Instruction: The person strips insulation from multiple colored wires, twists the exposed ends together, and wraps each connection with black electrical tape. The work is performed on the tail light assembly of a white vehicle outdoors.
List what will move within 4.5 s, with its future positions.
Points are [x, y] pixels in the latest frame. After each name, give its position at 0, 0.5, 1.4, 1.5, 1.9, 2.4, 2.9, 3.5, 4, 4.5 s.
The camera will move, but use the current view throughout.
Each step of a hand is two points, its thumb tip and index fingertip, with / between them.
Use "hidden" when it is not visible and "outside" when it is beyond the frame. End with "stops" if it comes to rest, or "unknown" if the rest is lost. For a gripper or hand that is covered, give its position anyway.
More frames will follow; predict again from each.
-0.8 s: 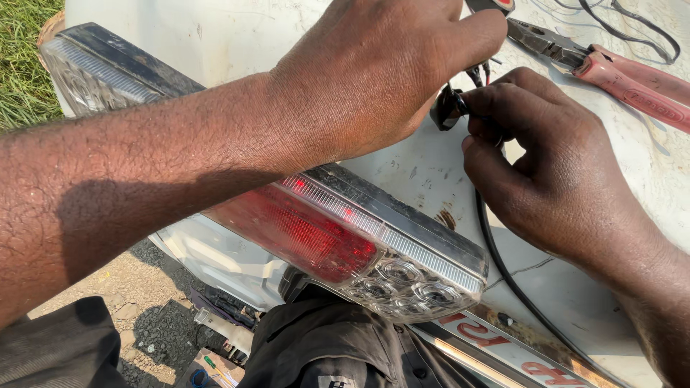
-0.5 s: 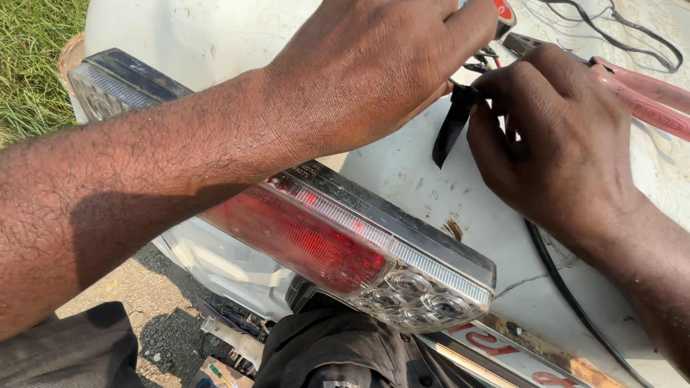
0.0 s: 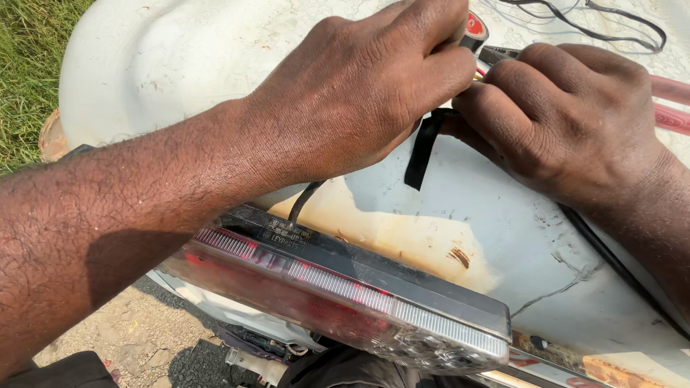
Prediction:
red and clear tail light assembly: [278, 272] [266, 261] [278, 270] stops
strip of black electrical tape: [424, 145] [439, 130] [482, 120] [485, 94] [500, 91] [465, 124] [458, 157] [517, 156] [480, 97] [442, 171]
black cable with colored wires: [571, 216] [558, 206] [504, 184] [493, 172] [492, 178] [540, 225] [573, 238] [484, 198] [503, 153] [548, 244]
left hand: [428, 86]/[440, 74] [420, 124]/[429, 111] [408, 114]/[415, 105] [407, 108]/[408, 100] [456, 122]/[460, 95] [395, 135]/[429, 115] [423, 146]/[439, 138] [437, 134]/[452, 109] [432, 146]/[430, 133] [440, 134]/[443, 134]
right hand: [452, 119]/[478, 97] [468, 127]/[457, 105] [443, 91]/[452, 85] [462, 78]/[462, 86] [477, 78]/[465, 85] [478, 142]/[510, 58] [480, 128]/[492, 103] [445, 140]/[448, 117] [485, 145]/[485, 79] [463, 159]/[473, 137]

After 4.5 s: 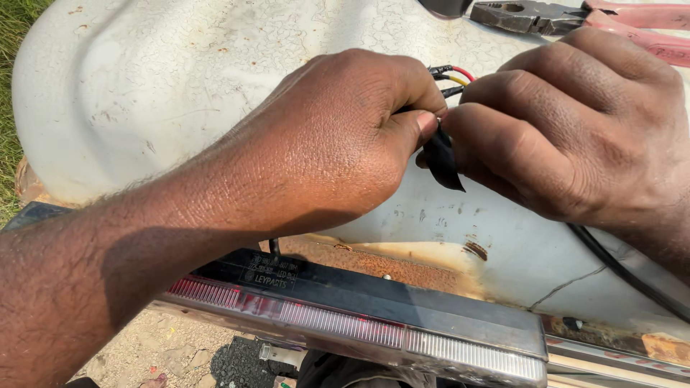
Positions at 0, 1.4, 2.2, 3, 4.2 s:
strip of black electrical tape: [443, 158] [430, 149] [435, 151] [454, 96] [439, 107]
black cable with colored wires: [577, 230] [561, 234] [546, 242] [491, 183] [489, 185]
left hand: [435, 119]/[439, 116] [425, 133]/[415, 143] [425, 130]/[420, 129] [428, 125]/[399, 133] [409, 92]/[397, 66]
right hand: [466, 140]/[475, 116] [463, 145]/[448, 129] [464, 157]/[459, 125] [464, 114]/[463, 79] [454, 121]/[459, 108]

